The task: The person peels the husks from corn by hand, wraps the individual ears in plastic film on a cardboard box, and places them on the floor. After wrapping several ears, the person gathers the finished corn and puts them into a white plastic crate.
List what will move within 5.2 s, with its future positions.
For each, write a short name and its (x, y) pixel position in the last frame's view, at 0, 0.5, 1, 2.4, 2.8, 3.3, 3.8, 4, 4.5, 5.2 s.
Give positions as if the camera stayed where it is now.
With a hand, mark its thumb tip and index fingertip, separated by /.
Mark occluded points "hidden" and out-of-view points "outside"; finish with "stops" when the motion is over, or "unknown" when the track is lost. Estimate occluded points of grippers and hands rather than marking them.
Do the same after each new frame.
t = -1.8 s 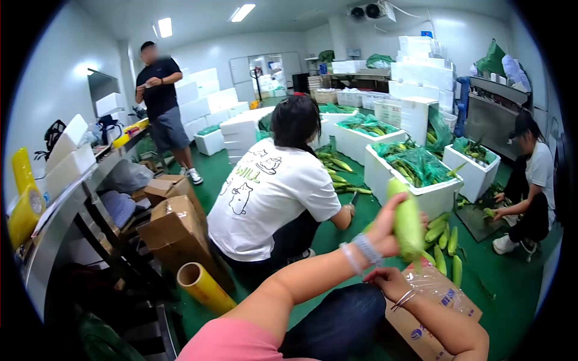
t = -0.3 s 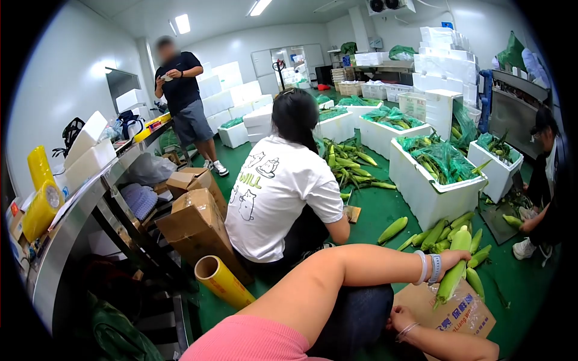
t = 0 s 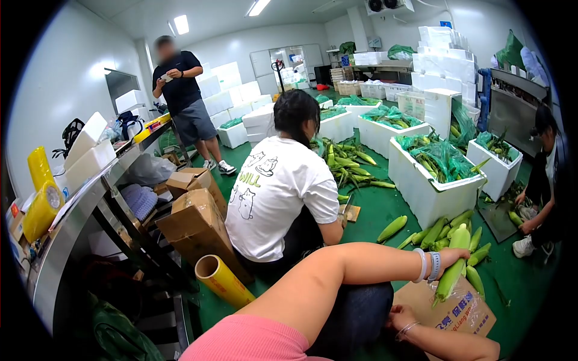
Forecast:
right hand: (388, 313)/(386, 314) (386, 310)/(386, 308) (393, 299)/(389, 294) (389, 313)/(390, 310) (389, 317)/(392, 314) (388, 321)/(391, 319) (386, 322)/(389, 324) (387, 322)/(388, 325) (385, 324)/(386, 325) (382, 328)/(386, 319)

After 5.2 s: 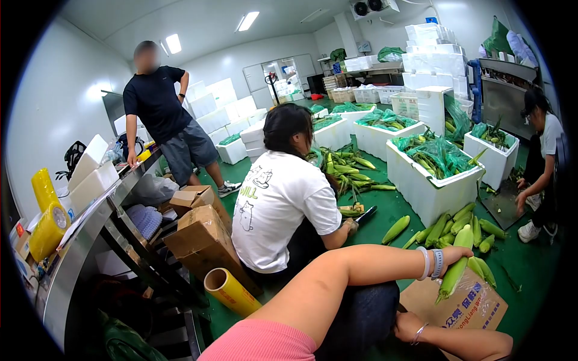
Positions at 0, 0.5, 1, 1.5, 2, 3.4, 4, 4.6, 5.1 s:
ear of corn: (457, 262) (455, 258) (468, 243) (480, 278) (469, 274) (437, 315) (485, 302) hidden hidden
ear of corn with loose husk: hidden hidden (474, 268) (474, 268) (474, 268) (474, 268) (474, 268) (477, 273) (494, 260)
clear plastic film: (470, 292) (470, 292) (468, 285) (478, 290) (463, 278) stops
left hand: (472, 253)/(470, 262) (470, 253)/(466, 260) (468, 257)/(470, 243) (472, 285)/(485, 269) (445, 280)/(445, 275) (444, 310)/(435, 330) (494, 281)/(485, 285) (481, 269)/(481, 258) (489, 265)/(492, 250)
right hand: (392, 326)/(395, 317) (395, 330)/(395, 325) (477, 320)/(478, 322) (506, 306)/(502, 307) (472, 287)/(480, 270) (466, 316)/(475, 304) (487, 324)/(492, 319) unknown

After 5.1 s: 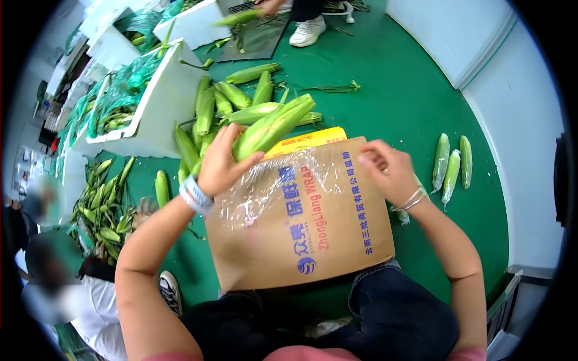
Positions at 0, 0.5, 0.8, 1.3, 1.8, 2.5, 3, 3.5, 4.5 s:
ear of corn with loose husk: (271, 128) (284, 276) (274, 281) (269, 263) (158, 300) (165, 300) (179, 340) (210, 330) (208, 303)
left hand: (263, 157)/(246, 134) (291, 339)/(250, 289) (261, 323)/(250, 287) (226, 274)/(255, 264) (120, 323)/(135, 310) (123, 323)/(143, 313) (159, 356)/(164, 346) (188, 338)/(196, 331) (192, 311)/(205, 306)
right hand: (363, 160)/(365, 151) (291, 305)/(293, 288) (271, 312)/(277, 299) (267, 262)/(264, 258) (247, 329)/(237, 312) (262, 317)/(255, 303) (322, 300)/(316, 294) (313, 358)/(318, 347) (294, 314)/(298, 306)

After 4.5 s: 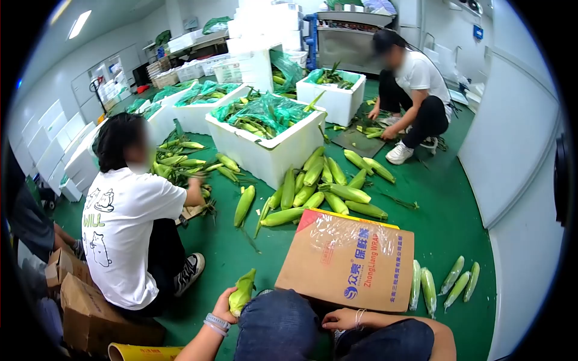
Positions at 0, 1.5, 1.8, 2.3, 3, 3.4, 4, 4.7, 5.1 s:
ear of corn with loose husk: (242, 293) (313, 275) (309, 279) (308, 286) outside hidden hidden hidden hidden
ear of corn: (283, 217) (283, 217) (283, 217) (283, 217) (283, 217) (283, 217) (283, 217) (279, 197) (374, 219)
clear plastic film: (352, 236) (352, 236) (352, 236) (352, 236) (352, 236) (352, 236) (352, 236) (352, 236) (370, 239)
left hand: (234, 288)/(247, 291) (302, 283)/(305, 288) (299, 285)/(301, 293) (295, 286)/(300, 295) (282, 275)/(293, 280) (286, 288)/(293, 294) (260, 238)/(252, 236) (284, 213)/(275, 202) (358, 229)/(364, 211)
right hand: (322, 327)/(323, 326) (308, 290)/(309, 283) (306, 296)/(307, 284) (310, 295)/(307, 289) (255, 61)/(260, 74) (365, 313)/(349, 304) (380, 282)/(379, 280) (392, 260)/(401, 269) (409, 254)/(406, 257)

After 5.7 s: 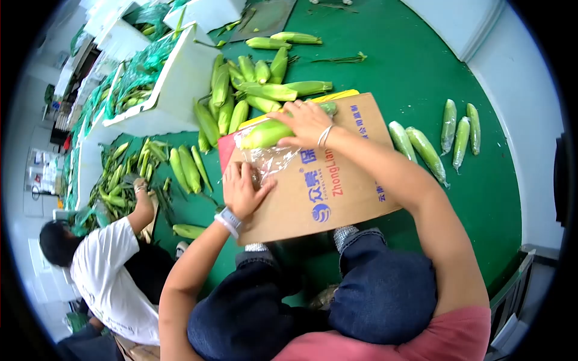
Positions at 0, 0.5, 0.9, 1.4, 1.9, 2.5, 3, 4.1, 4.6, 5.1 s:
ear of corn: (282, 129) (312, 217) (293, 171) (317, 182) (199, 256) (234, 225) (265, 255) (441, 156) (431, 144) (431, 144)
ear of corn: (189, 231) (189, 231) (189, 231) (189, 231) (189, 231) (189, 231) (189, 231) (168, 216) (270, 117) (259, 129)
clear plastic film: (275, 155) (301, 170) (294, 142) (291, 143) (279, 142) (287, 142) (287, 142) (287, 142) (294, 141) (281, 143)
left hand: (266, 175)/(251, 166) (241, 243)/(244, 247) (302, 208)/(298, 172) (299, 196)/(305, 170) (184, 284)/(223, 272) (187, 209)/(167, 202) (265, 259)/(288, 246) (168, 219)/(174, 212) (257, 146)/(250, 121) (260, 159)/(250, 145)
right hand: (281, 142)/(271, 113) (311, 229)/(305, 200) (281, 135)/(281, 126) (314, 120)/(309, 110) (312, 148)/(308, 135) (273, 252)/(276, 226) (297, 233)/(277, 228) (405, 125)/(411, 119) (345, 155)/(350, 162) (306, 109)/(313, 110)

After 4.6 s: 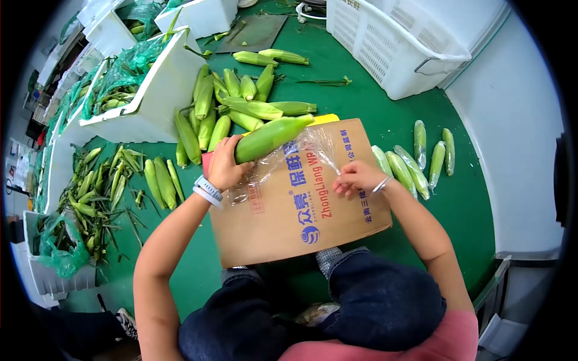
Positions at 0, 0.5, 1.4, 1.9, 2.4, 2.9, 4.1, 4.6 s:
ear of corn: (271, 137) (264, 150) (275, 227) (259, 235) (272, 161) (281, 264) (304, 160) (397, 151)
clear plastic film: (284, 162) (274, 164) (268, 195) (276, 188) (269, 150) (273, 181) (273, 158) (273, 158)
left hand: (248, 166)/(242, 139) (252, 179)/(244, 164) (218, 269)/(219, 278) (248, 267)/(243, 270) (291, 189)/(276, 149) (250, 274)/(269, 256) (203, 183)/(217, 193) (177, 189)/(161, 195)
right hand: (337, 178)/(340, 185) (304, 131)/(310, 133) (314, 231)/(308, 203) (303, 238)/(292, 212) (276, 120)/(278, 109) (293, 138)/(291, 133) (350, 165)/(359, 151) (413, 168)/(417, 156)

